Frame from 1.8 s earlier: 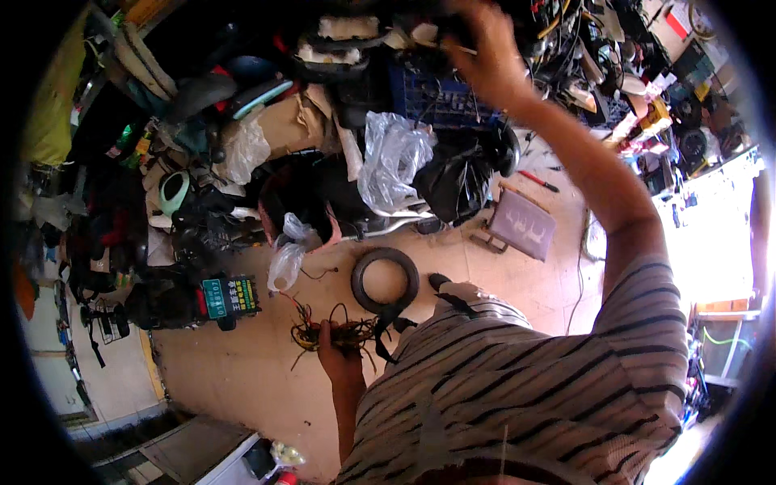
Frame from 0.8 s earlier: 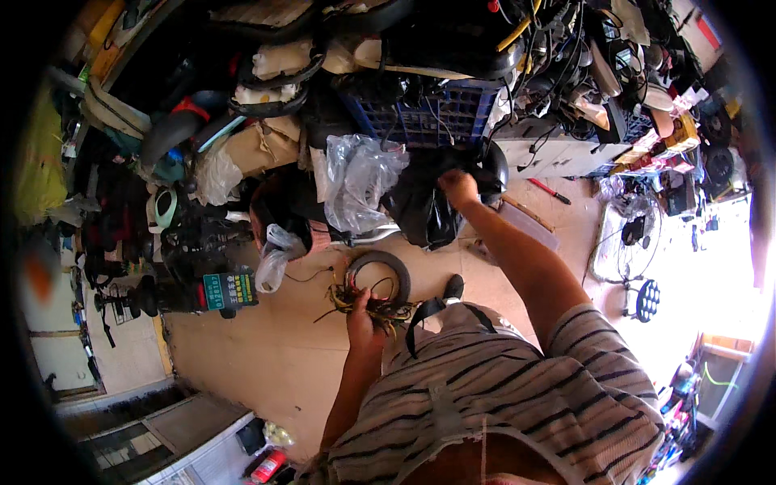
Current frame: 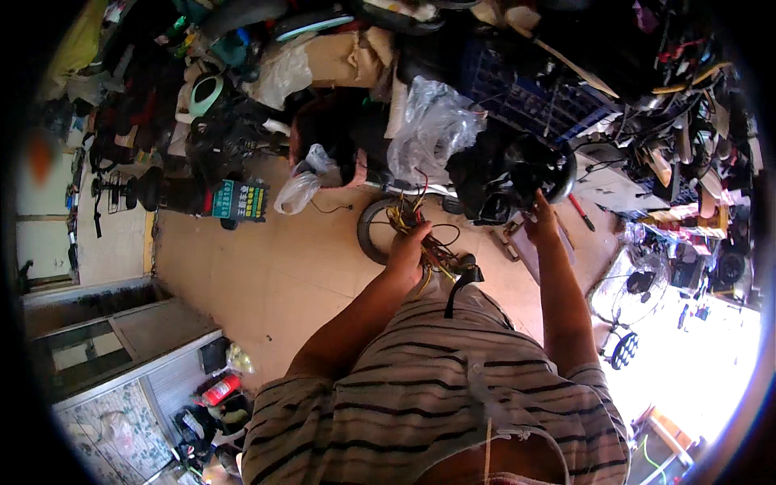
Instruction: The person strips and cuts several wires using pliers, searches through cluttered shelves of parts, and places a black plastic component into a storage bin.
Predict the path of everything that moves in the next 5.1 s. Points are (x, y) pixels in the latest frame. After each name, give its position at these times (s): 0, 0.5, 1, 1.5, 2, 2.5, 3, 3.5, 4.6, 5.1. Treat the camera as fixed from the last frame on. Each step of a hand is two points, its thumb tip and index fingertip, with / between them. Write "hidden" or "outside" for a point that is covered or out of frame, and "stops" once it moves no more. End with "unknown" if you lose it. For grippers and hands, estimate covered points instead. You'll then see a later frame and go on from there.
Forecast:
bundle of colored wires: (421, 238) (405, 224) (460, 188) (521, 166) (497, 167) hidden hidden hidden hidden hidden
black plastic bag: (495, 179) (502, 174) (512, 182) (512, 198) (525, 191) (512, 168) (507, 178) (481, 164) (529, 193) (529, 193)
left hand: (426, 224)/(425, 226) (415, 212)/(415, 217) (474, 178)/(471, 181) (532, 155)/(530, 156) (495, 183)/(495, 172) (486, 174)/(493, 174) (499, 174)/(507, 174) (441, 111)/(431, 116) unknown
right hand: (536, 193)/(534, 190) (557, 186)/(549, 178) (475, 246)/(478, 211) (484, 267)/(492, 254) (519, 249)/(533, 234) (509, 229)/(528, 209) (554, 214)/(571, 201) (535, 278)/(542, 275) (517, 425)/(515, 421) (514, 421)/(511, 421)

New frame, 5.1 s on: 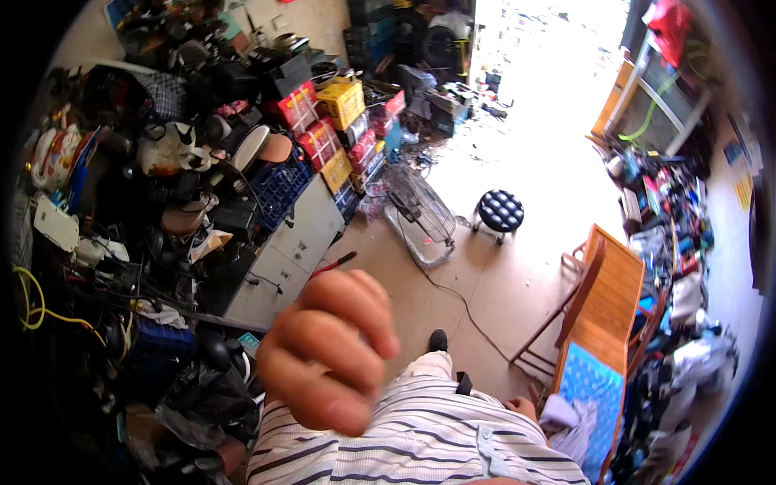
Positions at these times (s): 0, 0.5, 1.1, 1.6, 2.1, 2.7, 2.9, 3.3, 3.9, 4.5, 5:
black charger with wrapped cord and white label: hidden hidden hidden hidden hidden hidden hidden hidden (255, 70) (249, 57) (319, 18)
left hand: (359, 437)/(375, 436) (371, 220)/(357, 221) (436, 137)/(452, 145) (529, 36)/(529, 43) (530, 5)/(538, 8) (424, 32)/(434, 40) (379, 60)/(377, 67) (302, 65)/(284, 65) (270, 76)/(247, 76) (258, 50)/(246, 62) (325, 18)/(315, 25)
right hand: (506, 404)/(510, 404) (545, 371)/(548, 374) (545, 308)/(545, 312) (581, 254)/(580, 258) (575, 227)/(575, 231) (531, 155)/(532, 161) (504, 135)/(506, 139) (517, 145)/(519, 147) (507, 126)/(510, 126) (490, 133)/(493, 136) (459, 108)/(460, 113)

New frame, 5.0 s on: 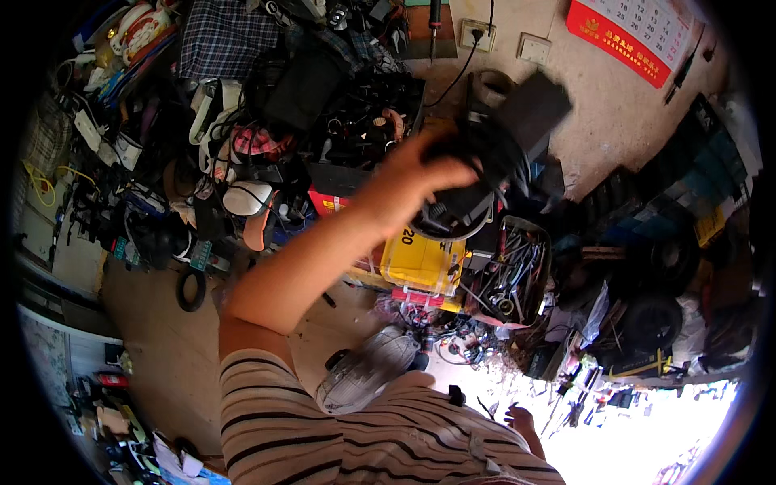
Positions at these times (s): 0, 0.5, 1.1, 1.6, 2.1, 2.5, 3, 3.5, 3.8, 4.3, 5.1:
black charger with wrapped cord and white label: (500, 143) (471, 187) (441, 183) stops
large black box-shaped charger: (299, 87) (299, 87) (299, 87) (302, 91) (294, 96) (228, 61) (235, 87) stops
left hand: (470, 173)/(470, 147) (469, 211)/(443, 178) (394, 162)/(384, 130) (302, 99)/(284, 99) (296, 99)/(267, 96) (216, 63)/(190, 72) (222, 83)/(202, 102) (319, 112)/(311, 111) (257, 121)/(252, 117) (291, 148)/(289, 155) (333, 156)/(339, 166)
right hand: (512, 409)/(508, 409) (499, 436)/(498, 433) (505, 404)/(500, 403) (499, 390)/(497, 390) (368, 192)/(370, 153) (359, 183)/(363, 169) (358, 186)/(360, 170) (359, 185)/(361, 167) (357, 184)/(360, 169) (359, 185)/(362, 169) (403, 139)/(400, 149)

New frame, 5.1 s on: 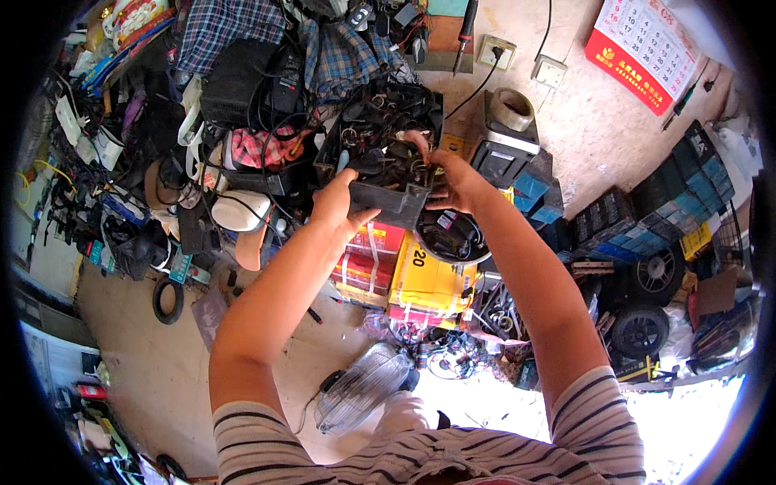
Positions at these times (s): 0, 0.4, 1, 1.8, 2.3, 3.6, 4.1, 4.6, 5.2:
black bin of keys and fobs: (382, 148) (384, 141) (363, 204) (358, 260) (411, 428) (521, 451) (517, 451) (511, 445) (513, 444)
left hand: (356, 169)/(358, 179) (374, 169)/(376, 173) (337, 259)/(343, 259) (314, 359)/(311, 332) outside/(347, 463) (483, 442)/(487, 436) (494, 443)/(495, 438) (482, 427)/(484, 422) outside
right hand: (430, 156)/(422, 165) (409, 167)/(405, 170) (424, 174)/(411, 190) (407, 268)/(393, 253) (446, 431)/(448, 397) (491, 469)/(494, 464) (497, 465)/(500, 461) (476, 464)/(476, 459) outside

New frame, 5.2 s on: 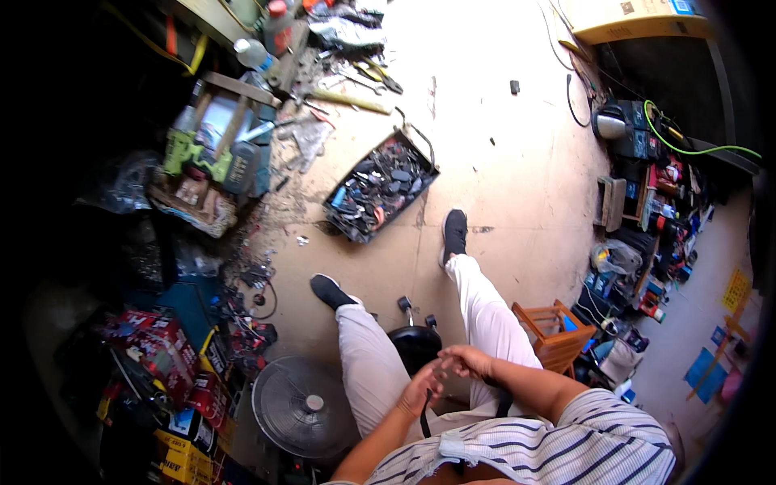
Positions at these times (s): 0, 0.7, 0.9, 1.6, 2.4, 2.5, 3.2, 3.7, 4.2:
left hand: (430, 369)/(441, 361) (344, 318)/(349, 317) (370, 296)/(376, 296) (410, 216)/(399, 221) outside outside unknown
right hand: (447, 350)/(440, 356) (539, 300)/(529, 306) (552, 306)/(548, 307) (601, 217)/(595, 220) (656, 7)/(645, 2) unknown

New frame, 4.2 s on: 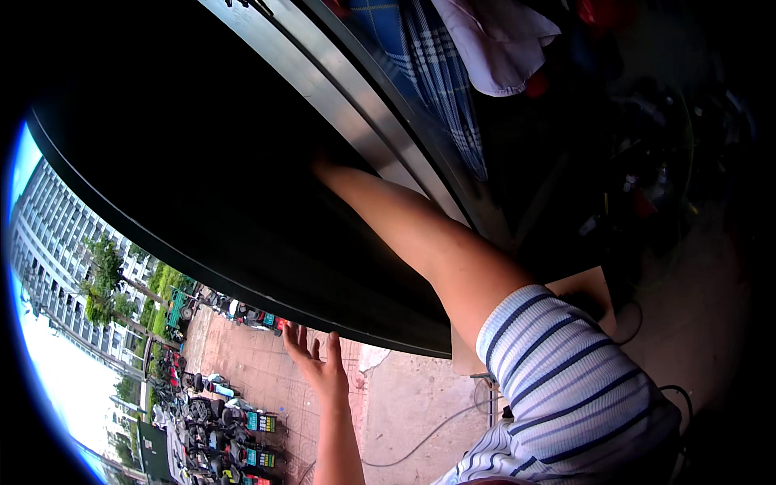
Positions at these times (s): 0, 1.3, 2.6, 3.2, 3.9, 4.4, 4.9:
dark ring magnet: hidden hidden (327, 292) (412, 391) (411, 386) (409, 402) (413, 406)
small dark magnet piece: hidden hidden (346, 295) (425, 399) (444, 353) (382, 252) (361, 273)
left hand: (335, 336)/(289, 324) (354, 302)/(303, 298) (345, 352)/(336, 333) (385, 380)/(411, 359) (383, 384)/(402, 369) (385, 399)/(404, 384) (389, 402)/(407, 388)
right hand: (301, 145)/(312, 137) (332, 104)/(337, 95) (341, 318)/(329, 284) (436, 405)/(422, 397) (450, 360)/(447, 350) (383, 263)/(389, 251) (359, 282)/(362, 270)

